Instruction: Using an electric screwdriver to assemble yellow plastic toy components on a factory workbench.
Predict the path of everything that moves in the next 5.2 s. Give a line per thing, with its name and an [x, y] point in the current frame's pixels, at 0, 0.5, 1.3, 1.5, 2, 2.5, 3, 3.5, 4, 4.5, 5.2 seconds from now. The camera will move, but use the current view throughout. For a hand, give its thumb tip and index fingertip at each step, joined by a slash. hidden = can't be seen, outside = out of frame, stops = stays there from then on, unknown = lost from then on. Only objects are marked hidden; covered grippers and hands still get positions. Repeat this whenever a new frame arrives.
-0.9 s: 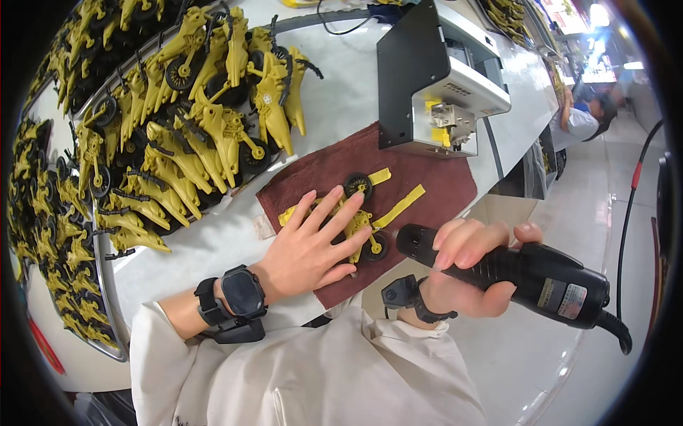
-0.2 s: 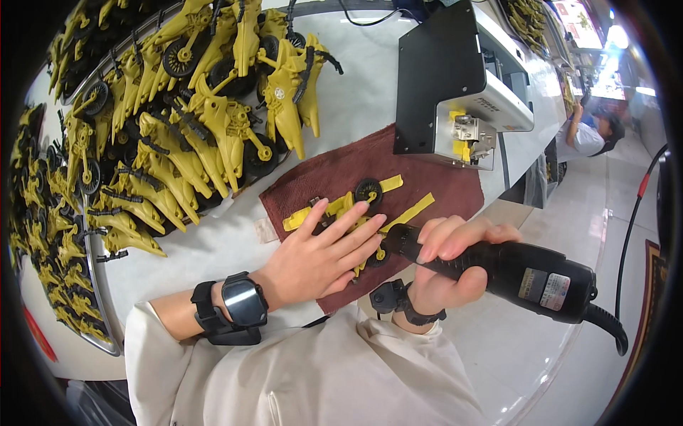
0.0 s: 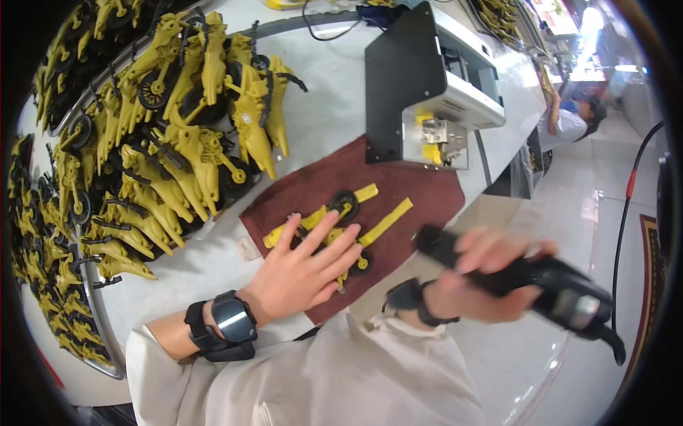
black electric screwdriver: [516, 277] [530, 249] [465, 303] [453, 286] [521, 290] [540, 223] [495, 239] [469, 214] [568, 227] [491, 316] [469, 310]
left hand: [333, 283]/[358, 248] [335, 284]/[363, 246] [338, 284]/[346, 258] [337, 286]/[350, 254] [346, 289]/[361, 250] [344, 287]/[356, 245] unknown
right hand: [533, 300]/[553, 234] [550, 257]/[547, 192] [444, 341]/[493, 246] [423, 322]/[478, 238] [543, 348]/[581, 248] [553, 230]/[549, 170] [485, 261]/[490, 167] [438, 241]/[445, 156] [607, 246]/[606, 185] [484, 348]/[504, 274] [444, 328]/[464, 268]

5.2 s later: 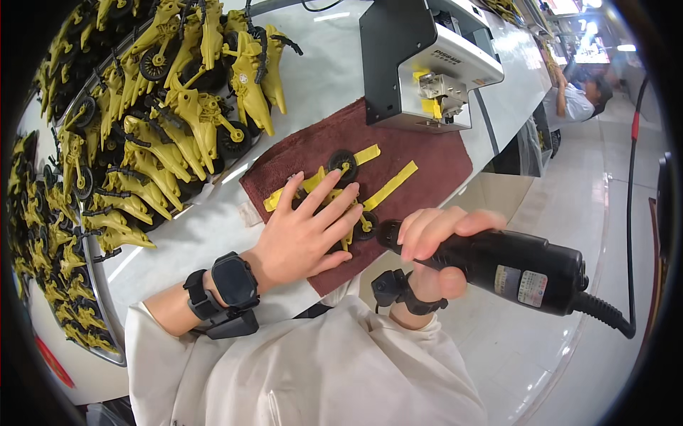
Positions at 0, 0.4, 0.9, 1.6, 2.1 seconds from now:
black electric screwdriver: [482, 259] [532, 233] [539, 221] [456, 296] [480, 269]
left hand: [344, 255]/[359, 209] [344, 254]/[357, 208] [346, 254]/[358, 207] [344, 253]/[357, 210] [362, 255]/[382, 209]
right hand: [456, 281]/[472, 214] [538, 257]/[545, 188] [551, 234]/[556, 169] [406, 314]/[463, 255] [507, 275]/[503, 228]

